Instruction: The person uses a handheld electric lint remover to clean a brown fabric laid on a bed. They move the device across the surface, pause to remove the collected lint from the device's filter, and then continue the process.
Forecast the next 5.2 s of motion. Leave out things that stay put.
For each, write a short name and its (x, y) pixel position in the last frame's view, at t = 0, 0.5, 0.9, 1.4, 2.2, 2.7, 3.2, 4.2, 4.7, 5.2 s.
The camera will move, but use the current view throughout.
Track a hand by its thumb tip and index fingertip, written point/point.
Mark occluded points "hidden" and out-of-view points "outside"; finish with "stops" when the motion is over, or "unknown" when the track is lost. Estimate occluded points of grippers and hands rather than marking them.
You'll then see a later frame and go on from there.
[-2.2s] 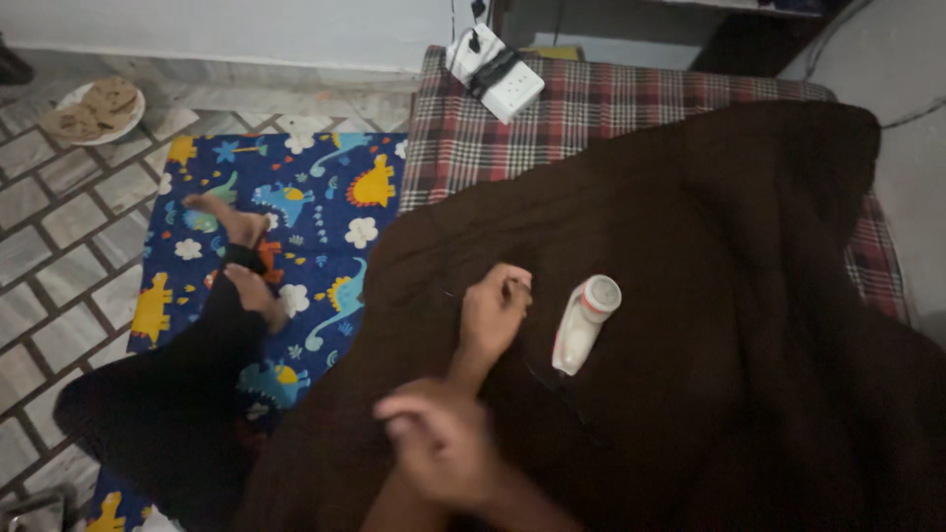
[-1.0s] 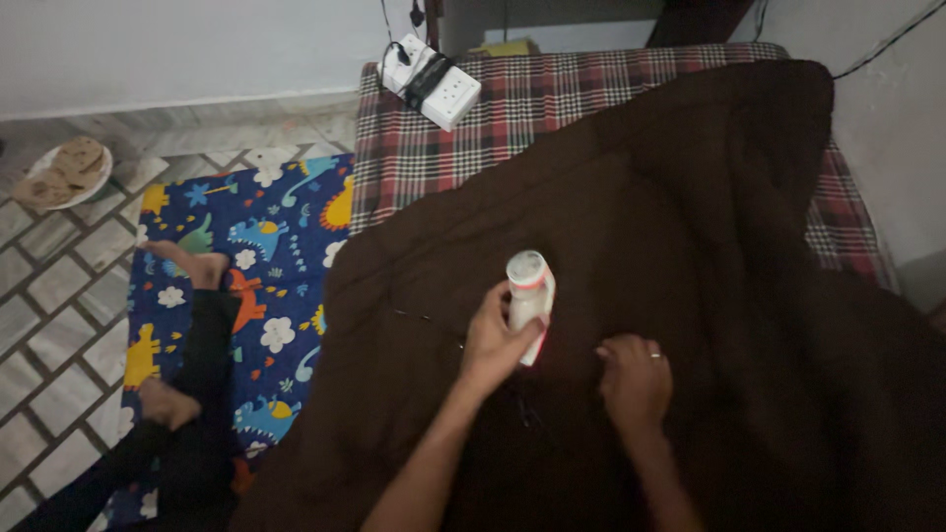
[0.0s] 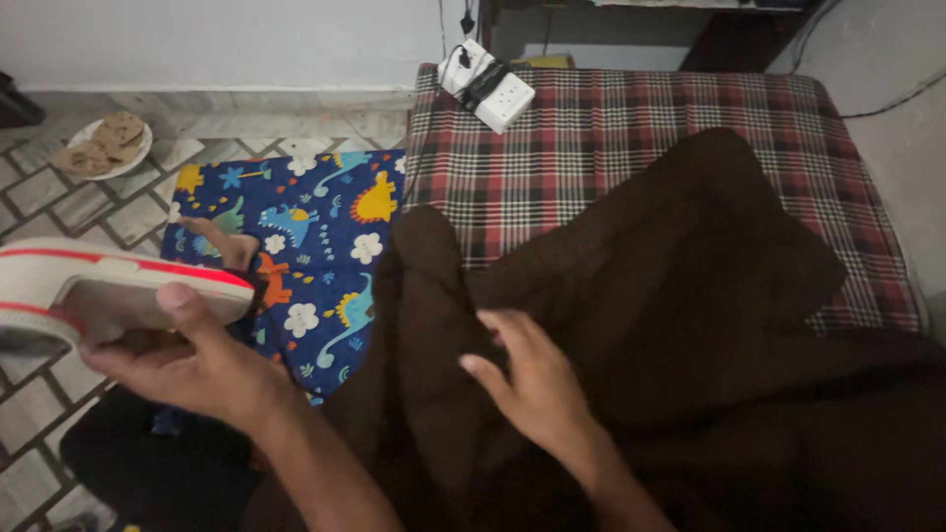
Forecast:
white and red lint remover: (111, 291) (77, 333) (49, 366) (16, 407) (526, 248) (416, 232) (418, 233) (462, 218) (462, 229) (471, 230)
brown blanket: (636, 377) (601, 363) (578, 366) (587, 374) (595, 394) (586, 368) (569, 360) (570, 349) (570, 354) (576, 358)
left hand: (170, 293)/(82, 303) (227, 271)/(188, 293) (247, 288)/(221, 306) (133, 371)/(103, 390) (541, 285)/(495, 229) (446, 257)/(400, 222) (451, 256)/(404, 217) (490, 259)/(446, 215) (489, 258)/(448, 217) (496, 261)/(454, 218)
right hand: (469, 361)/(487, 313) (411, 315)/(438, 257) (359, 366)/(361, 327) (330, 451)/(330, 392) (688, 362)/(708, 336) (567, 234)/(538, 197) (545, 185)/(539, 144) (529, 279)/(567, 237) (519, 295)/(528, 261) (707, 292)/(754, 271)

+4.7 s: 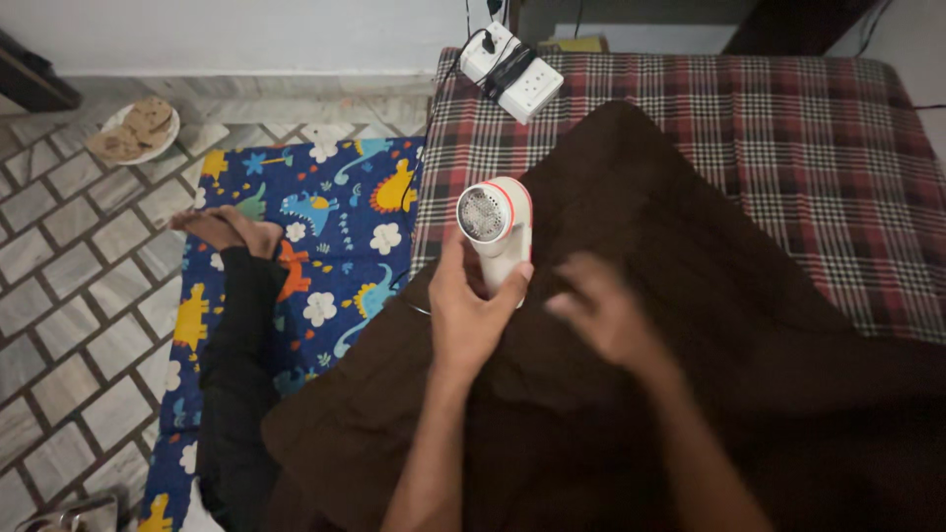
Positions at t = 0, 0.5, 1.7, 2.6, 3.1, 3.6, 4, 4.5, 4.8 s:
white and red lint remover: (500, 233) (509, 234) (522, 242) (524, 244) (517, 244) (599, 287) (699, 362) (678, 420) (685, 437)
left hand: (527, 266)/(485, 219) (534, 269)/(491, 219) (545, 279)/(503, 225) (546, 278)/(502, 221) (540, 289)/(496, 226) (601, 337)/(571, 251) (700, 440)/(663, 314) (680, 476)/(694, 331) (678, 489)/(692, 362)
right hand: (554, 302)/(565, 265) (762, 307)/(818, 287) (736, 311)/(787, 291) (575, 351)/(609, 305) (469, 440)/(483, 370) (622, 362)/(615, 315) (742, 387)/(682, 342) (738, 427)/(654, 401) (733, 423)/(669, 388)

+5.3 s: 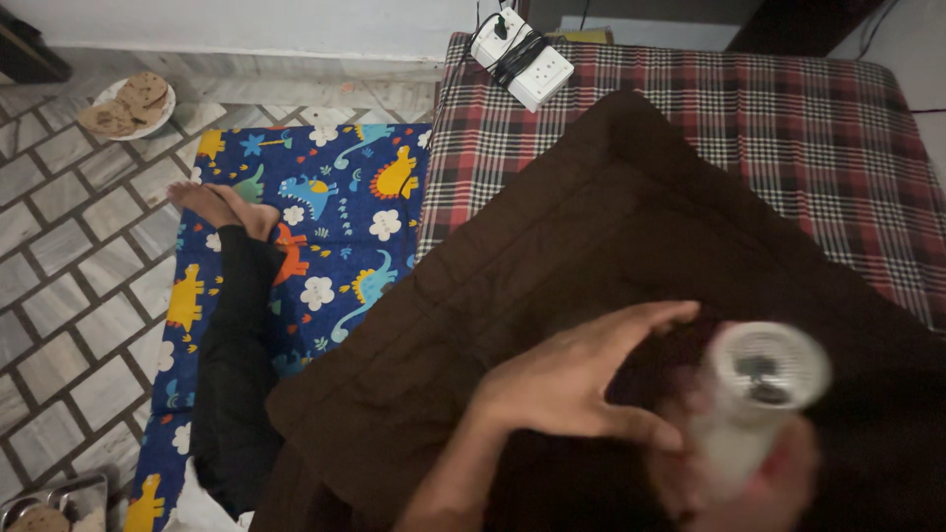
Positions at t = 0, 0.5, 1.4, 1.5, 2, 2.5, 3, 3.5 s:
white and red lint remover: (751, 402) outside (622, 335) (627, 330) (672, 329) (697, 374) (682, 411) (674, 463)
thin black power cord: (470, 377) (605, 386) (508, 367) (514, 368) (532, 380) (579, 388) (508, 353) hidden
left hand: (674, 447)/(685, 311) (604, 362)/(569, 375) (515, 365)/(505, 373) (517, 364)/(509, 366) (541, 358)/(544, 357) (598, 386)/(600, 380) (601, 469)/(574, 436) (590, 466)/(588, 439)
right hand: (790, 421)/(724, 363) outside (612, 356)/(646, 308) (617, 349)/(653, 308) (666, 338)/(699, 302) (689, 388)/(725, 349) (688, 436)/(693, 378) (675, 485)/(666, 416)

